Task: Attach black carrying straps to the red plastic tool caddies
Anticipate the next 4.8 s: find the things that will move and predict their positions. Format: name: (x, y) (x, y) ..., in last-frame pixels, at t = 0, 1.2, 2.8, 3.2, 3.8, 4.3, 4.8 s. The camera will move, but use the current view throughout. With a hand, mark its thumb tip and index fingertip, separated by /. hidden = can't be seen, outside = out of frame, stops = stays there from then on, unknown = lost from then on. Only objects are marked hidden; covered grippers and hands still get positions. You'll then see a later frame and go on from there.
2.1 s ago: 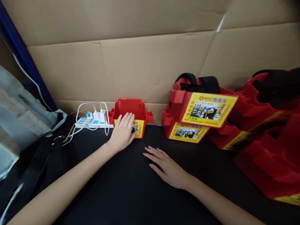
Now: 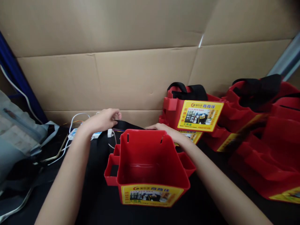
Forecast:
red plastic tool caddy with yellow label: (149, 167) (149, 167) (149, 167) (149, 167) (152, 174) (129, 168) (129, 168)
black webbing strap with metal buckle: (115, 127) (115, 129) (127, 126) (136, 128) (156, 129) (158, 135) (157, 134)
left hand: (116, 122)/(120, 122) (106, 125)/(106, 127) (129, 122)/(129, 123) (129, 126)/(130, 125) (142, 142)/(142, 143) (123, 140)/(121, 141) (122, 140)/(121, 142)
right hand: (150, 135)/(147, 135) (156, 139)/(157, 142) (142, 129)/(137, 123) (145, 134)/(138, 130) (151, 127)/(147, 129) (148, 135)/(145, 139) (148, 135)/(143, 137)

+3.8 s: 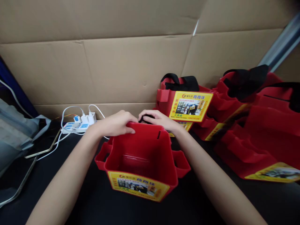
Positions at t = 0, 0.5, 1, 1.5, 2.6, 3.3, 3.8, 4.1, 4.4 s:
red plastic tool caddy with yellow label: (142, 161) (120, 156) (120, 156) (120, 156) (126, 156) (137, 164) (138, 153) (142, 157) (140, 155)
black webbing strap with metal buckle: (146, 119) (148, 124) (147, 124) (148, 125) (141, 132) (138, 175) (143, 163) (136, 161) (130, 160)
left hand: (133, 132)/(133, 133) (114, 131)/(113, 132) (114, 131)/(113, 133) (114, 130)/(113, 132) (120, 130)/(119, 131) (138, 135)/(140, 142) (125, 137)/(130, 142) (145, 138)/(145, 136) (120, 163)/(131, 159)
right hand: (143, 118)/(139, 120) (140, 126)/(137, 130) (140, 126)/(135, 128) (140, 127)/(135, 129) (140, 130)/(137, 134) (142, 158)/(132, 156) (152, 127)/(150, 127) (150, 129)/(147, 128) (152, 127)/(149, 127)

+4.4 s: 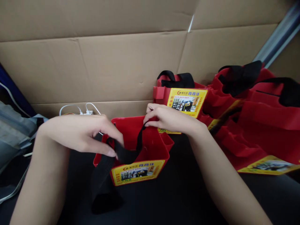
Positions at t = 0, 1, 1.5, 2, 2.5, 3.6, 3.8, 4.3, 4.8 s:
red plastic tool caddy with yellow label: (136, 151) (136, 152) (133, 154) (133, 154) (133, 154) (121, 158) stops
black webbing strap with metal buckle: (124, 154) (108, 147) (134, 113) (129, 124) (134, 127) (118, 130) (118, 135) (117, 131) (117, 134)
right hand: (147, 123)/(145, 124) (151, 123)/(146, 123) (148, 127)/(150, 133) (128, 134)/(125, 106) (162, 129)/(156, 118) (117, 126)/(121, 136) (114, 131)/(118, 140) (115, 126)/(119, 138) (114, 129)/(119, 140)

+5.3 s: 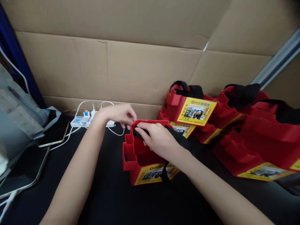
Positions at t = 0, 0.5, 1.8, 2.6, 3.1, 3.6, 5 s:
red plastic tool caddy with yellow label: (151, 156) (150, 157) (159, 156) (165, 161) (154, 168) stops
black webbing strap with metal buckle: (140, 133) (142, 134) (159, 151) (147, 136) (156, 128) (154, 115) (150, 119)
left hand: (132, 124)/(136, 129) (134, 124)/(137, 128) (133, 127)/(137, 132) (123, 107)/(124, 108) (161, 107)/(160, 110) (140, 126)/(143, 120) (146, 99)/(153, 116)
right hand: (137, 128)/(134, 132) (143, 124)/(141, 127) (157, 123)/(146, 123) (164, 127)/(152, 126) (164, 105)/(157, 105) (164, 103)/(164, 99) (153, 118)/(150, 108)

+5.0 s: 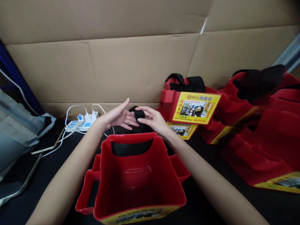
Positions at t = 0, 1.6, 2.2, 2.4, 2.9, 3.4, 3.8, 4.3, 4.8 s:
black webbing strap with metal buckle: (136, 120) (127, 128) (130, 125) (131, 125) (139, 121) (141, 122) (138, 121) (138, 121) (137, 118)
left hand: (130, 99)/(141, 117) (136, 115)/(128, 123) (139, 112)/(128, 112) (139, 117)/(132, 115) (145, 124)/(136, 122) (140, 119)/(136, 123) (141, 115)/(139, 116) (139, 118)/(136, 118) (139, 110)/(140, 117)
right hand: (139, 119)/(136, 109) (136, 123)/(136, 121) (140, 123)/(136, 125) (138, 126)/(136, 127) (143, 113)/(142, 108) (147, 112)/(148, 110) (146, 112)/(145, 109) (145, 115)/(145, 114) (145, 112)/(145, 114)

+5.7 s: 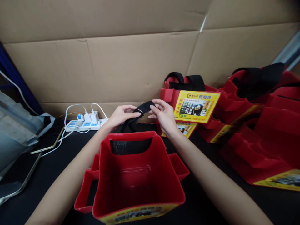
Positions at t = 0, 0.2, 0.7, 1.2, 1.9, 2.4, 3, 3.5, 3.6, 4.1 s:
black webbing strap with metal buckle: (139, 114) (136, 114) (137, 124) (138, 124) (138, 126) (137, 128) (139, 122) (135, 125) stops
left hand: (140, 113)/(140, 110) (138, 106)/(139, 108) (143, 116)/(144, 109) (142, 122)/(141, 114) (144, 123)/(143, 119) (143, 124)/(143, 121) (137, 123)/(139, 122) (136, 118)/(138, 119) (136, 117)/(139, 116) (138, 118)/(141, 111)
right hand: (150, 105)/(151, 100) (149, 106)/(149, 102) (142, 114)/(142, 110) (140, 116)/(141, 109) (142, 119)/(140, 115) (140, 120)/(136, 120) (149, 106)/(151, 101) (138, 120)/(137, 116) (138, 120)/(137, 117) (142, 118)/(137, 112)

